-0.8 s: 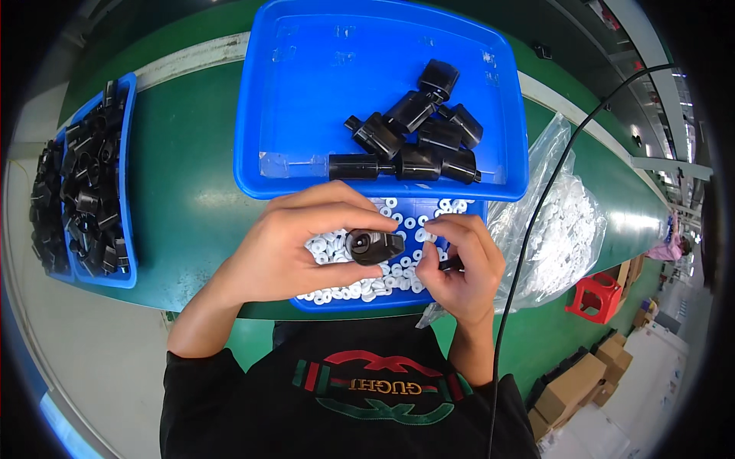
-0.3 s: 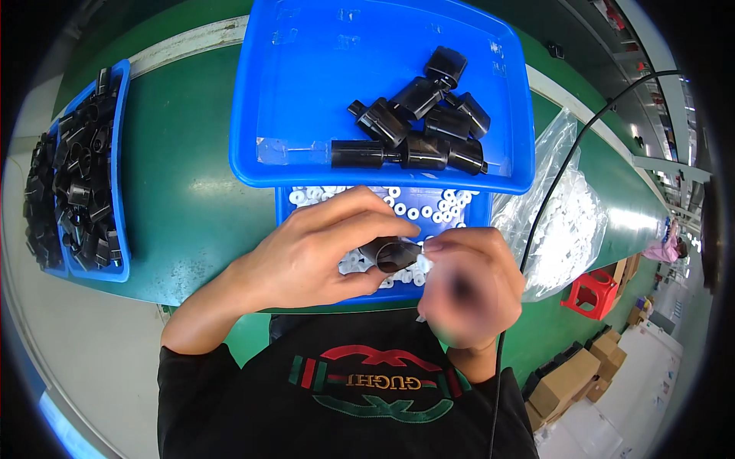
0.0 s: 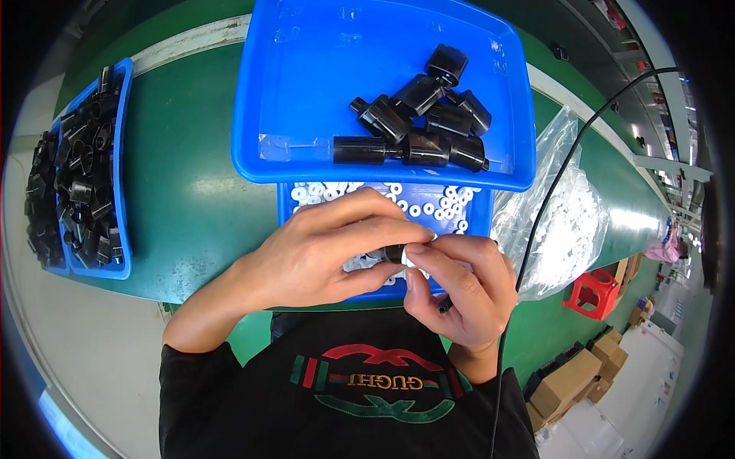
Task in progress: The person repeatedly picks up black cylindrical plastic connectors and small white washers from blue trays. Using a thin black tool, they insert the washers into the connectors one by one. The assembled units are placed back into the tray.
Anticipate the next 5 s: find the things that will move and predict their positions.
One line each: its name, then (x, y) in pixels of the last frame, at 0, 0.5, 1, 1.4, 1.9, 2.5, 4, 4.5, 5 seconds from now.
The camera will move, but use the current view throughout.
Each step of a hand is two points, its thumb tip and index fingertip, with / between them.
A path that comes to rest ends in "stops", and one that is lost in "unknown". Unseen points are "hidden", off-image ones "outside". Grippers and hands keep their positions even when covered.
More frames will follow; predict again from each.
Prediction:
black plastic connector: (390, 254) (397, 242) (364, 251) (339, 189) (396, 266) (411, 290) (426, 291) (394, 266) (391, 269)
thin black tool: (446, 304) (472, 288) (442, 282) (427, 265) (492, 249) (497, 254) (477, 309) (517, 321) (424, 286)
small white washer: (408, 257) (414, 261) (373, 217) (334, 177) (380, 243) (395, 270) hidden hidden hidden
black plastic connector: (359, 150) (359, 150) (359, 150) (348, 110) (337, 116) stops
left hand: (386, 271)/(416, 233) (397, 270)/(412, 225) (395, 283)/(383, 225) (371, 208)/(348, 142) (407, 275)/(389, 222) (430, 284)/(403, 241) (348, 244)/(352, 188) (407, 263)/(419, 255) (404, 283)/(407, 246)
right hand: (418, 262)/(415, 242) (431, 265)/(427, 251) (423, 255)/(419, 236) (413, 245)/(412, 230) (411, 241)/(413, 221) (417, 240)/(418, 216) (416, 305)/(427, 261) (530, 403)/(535, 412) (446, 367)/(469, 368)

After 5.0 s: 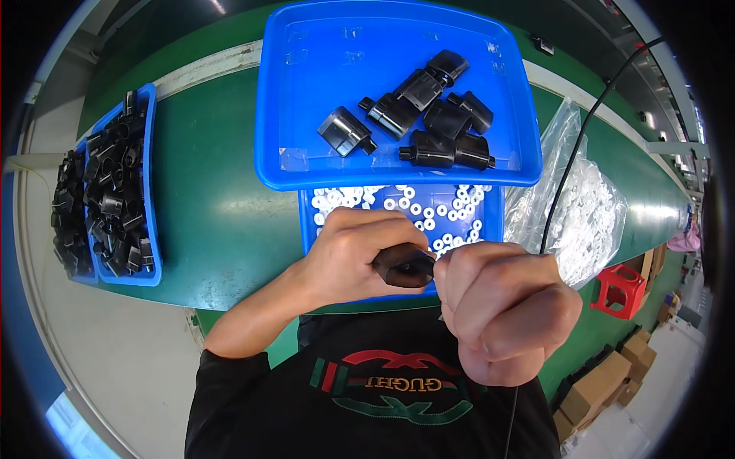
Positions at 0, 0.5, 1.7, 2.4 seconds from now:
black plastic connector: (403, 265) (399, 266) outside outside
thin black tool: (426, 271) hidden (492, 238) (495, 240)
left hand: (420, 281)/(419, 244) (422, 271)/(415, 245) outside (368, 77)/(351, 52)
right hand: (452, 349)/(474, 349) (427, 328)/(443, 334) (422, 240)/(426, 227) (424, 247)/(430, 234)

